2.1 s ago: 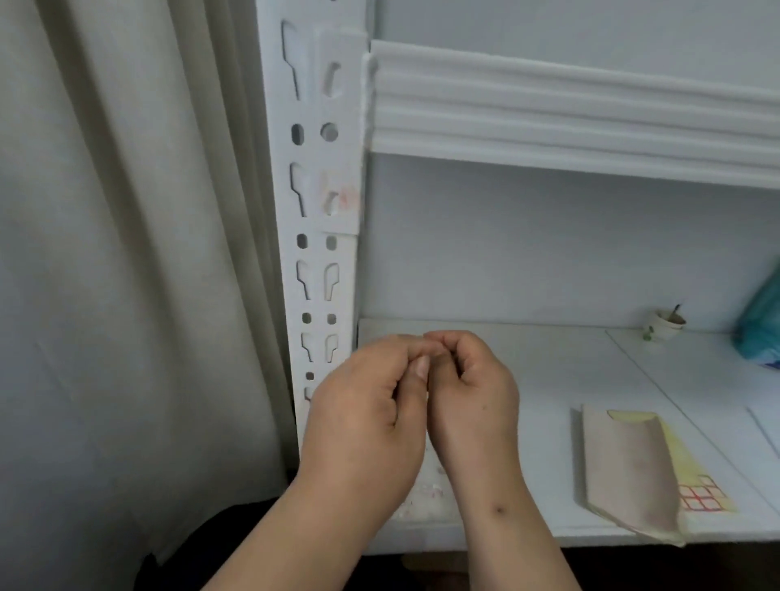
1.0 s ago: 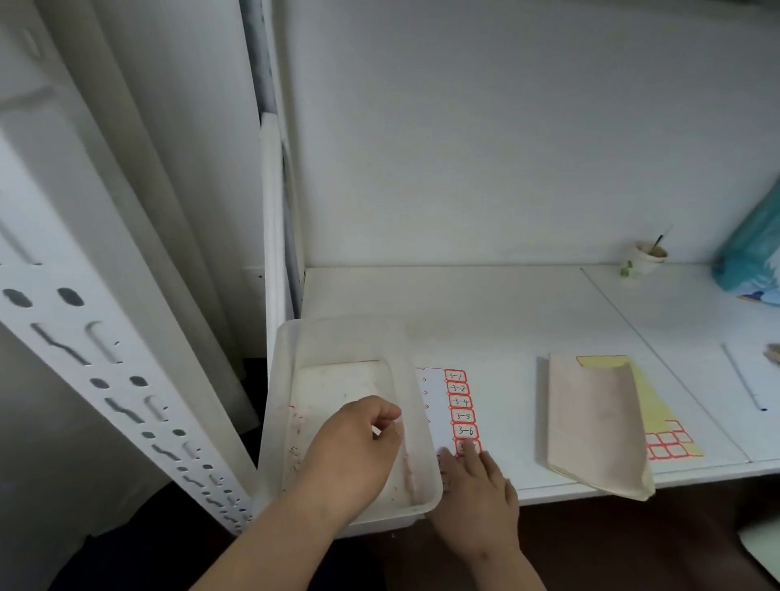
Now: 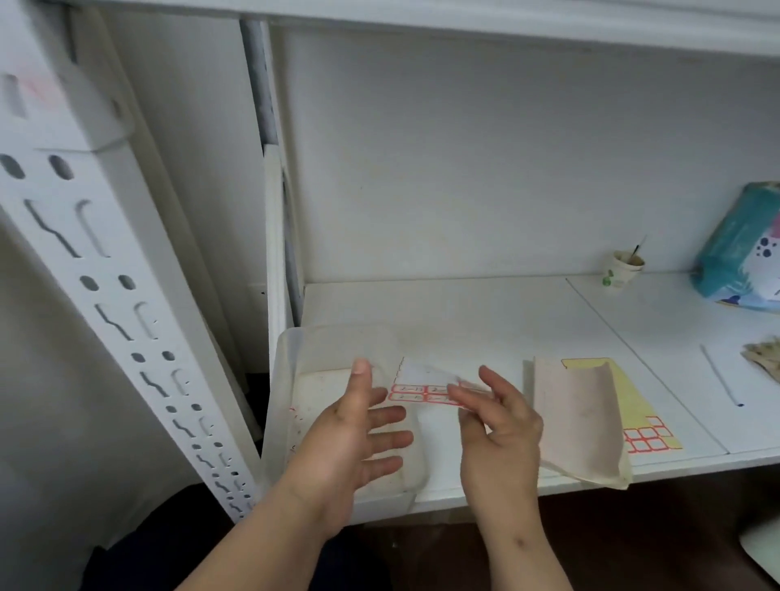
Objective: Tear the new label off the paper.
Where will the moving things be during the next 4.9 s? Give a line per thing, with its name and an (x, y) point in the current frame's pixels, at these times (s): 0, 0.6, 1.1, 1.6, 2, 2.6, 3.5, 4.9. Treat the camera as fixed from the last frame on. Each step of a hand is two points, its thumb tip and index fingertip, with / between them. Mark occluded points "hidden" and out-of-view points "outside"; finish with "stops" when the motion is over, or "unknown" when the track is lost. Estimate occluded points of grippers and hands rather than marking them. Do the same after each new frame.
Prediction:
sheet of red-bordered labels: (436, 388) (382, 407) (342, 410) (319, 409) (308, 412) (306, 427) (314, 459) (303, 461)
red-bordered label marked 2-13: (407, 444) (356, 408) (336, 412) (330, 410) (312, 414) (310, 419) (315, 439) (308, 433)
left hand: (370, 360)/(396, 389) (360, 421)/(373, 398) (311, 397)/(346, 393) (306, 395)/(335, 402) (303, 375)/(322, 409) (301, 373)/(318, 413) (305, 391)/(299, 441) (309, 385)/(278, 441)
right hand: (462, 408)/(443, 389) (416, 417)/(404, 420) (338, 428)/(341, 394) (333, 426)/(332, 399) (313, 421)/(319, 413) (310, 424)/(310, 419) (306, 440)/(306, 428) (313, 429)/(318, 439)

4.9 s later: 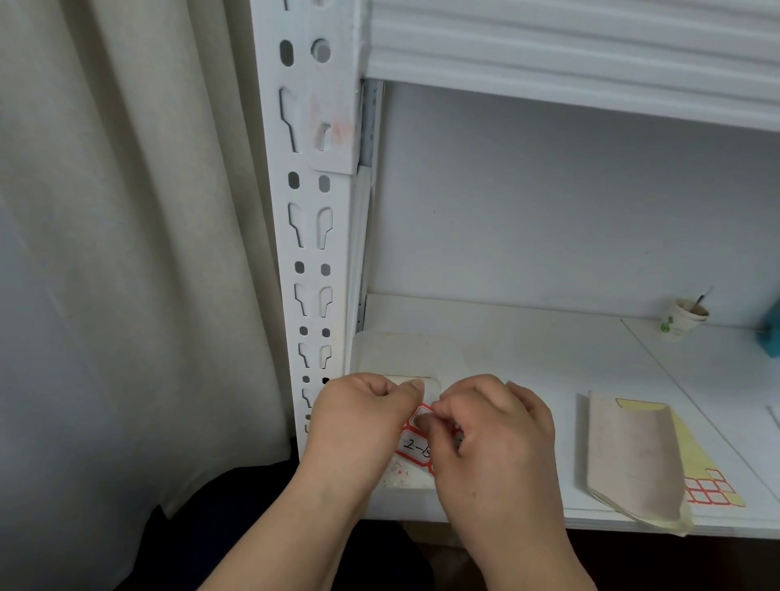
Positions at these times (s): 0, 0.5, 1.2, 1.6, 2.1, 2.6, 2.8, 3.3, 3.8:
sheet of red-bordered labels: (417, 439) (411, 445) (431, 443) (434, 449) (444, 451) (447, 450) (442, 444) (439, 423) (497, 372)
red-bordered label marked 2-13: (422, 416) (414, 422) (433, 400) (431, 408) (439, 402) (443, 396) (441, 403) (418, 372) (474, 330)
left hand: (420, 376)/(395, 419) (418, 396)/(398, 421) (427, 383)/(433, 404) (414, 399)/(429, 416) (409, 390)/(427, 407) (403, 390)/(435, 398) (420, 390)/(446, 406) (402, 367)/(418, 379) (454, 328)/(472, 338)
right hand: (431, 412)/(431, 422) (431, 420)/(422, 425) (440, 393)/(441, 404) (437, 400)/(441, 408) (446, 387)/(450, 402) (457, 382)/(453, 394) (456, 393)/(445, 400) (478, 385)/(473, 379) (516, 388)/(541, 335)

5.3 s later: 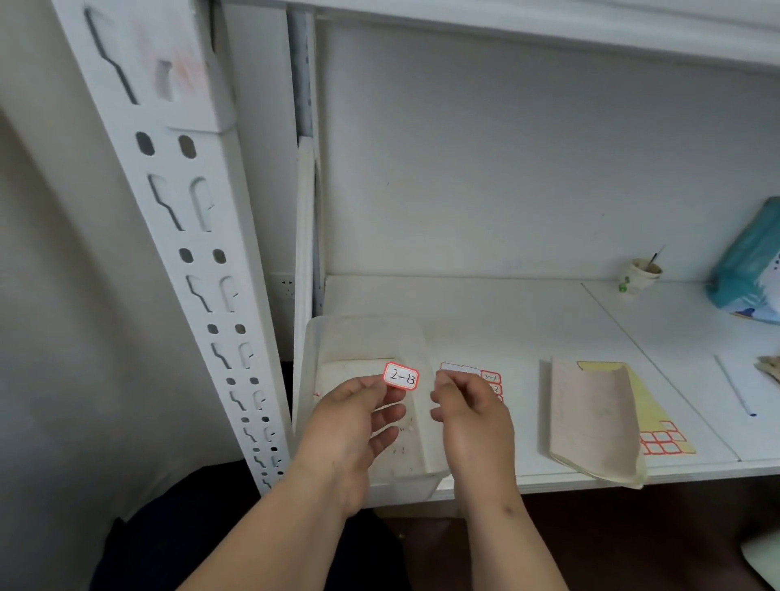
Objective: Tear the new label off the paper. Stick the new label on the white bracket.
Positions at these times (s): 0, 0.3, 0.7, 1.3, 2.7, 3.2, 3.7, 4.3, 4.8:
red-bordered label marked 2-13: (401, 377) (387, 354) (372, 313) (179, 210) (126, 15) (129, 10) (130, 9) (122, 4) (130, 7)
left hand: (379, 386)/(396, 383) (366, 366)/(386, 361) (348, 323)/(371, 334) (147, 207)/(148, 175) (121, 24)/(86, 24) (131, 28)/(99, 28) (131, 19)/(102, 25) (130, 16)/(103, 29) (134, 9)/(110, 29)
right hand: (443, 374)/(434, 375) (407, 358)/(405, 359) (387, 323)/(385, 324) (197, 235)/(215, 218) outside outside outside outside outside

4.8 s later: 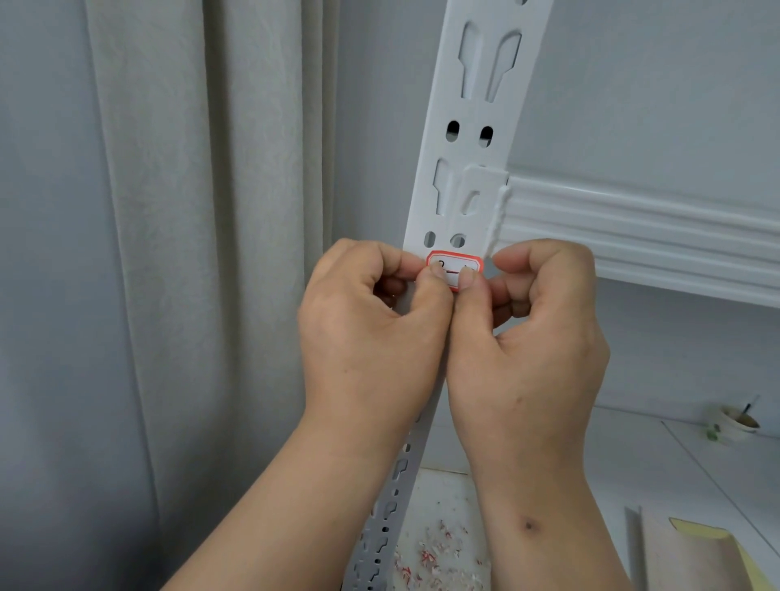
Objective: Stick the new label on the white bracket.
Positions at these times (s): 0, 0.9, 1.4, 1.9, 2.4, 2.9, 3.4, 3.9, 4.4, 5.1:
left hand: (438, 258)/(438, 278) (441, 259)/(421, 230) (431, 256)/(428, 232) (425, 244)/(424, 233) (430, 276)/(422, 229) (447, 271)/(427, 230) (452, 276)/(424, 229) (423, 259)/(424, 234) (413, 269)/(415, 225) (423, 294)/(428, 223)
right hand: (462, 267)/(500, 259) (467, 272)/(494, 284) (475, 282)/(483, 298) (481, 250)/(475, 289) (473, 277)/(467, 288) (472, 261)/(469, 281) (468, 276)/(469, 283) (473, 269)/(473, 273) (466, 276)/(464, 281) (492, 321)/(489, 323)

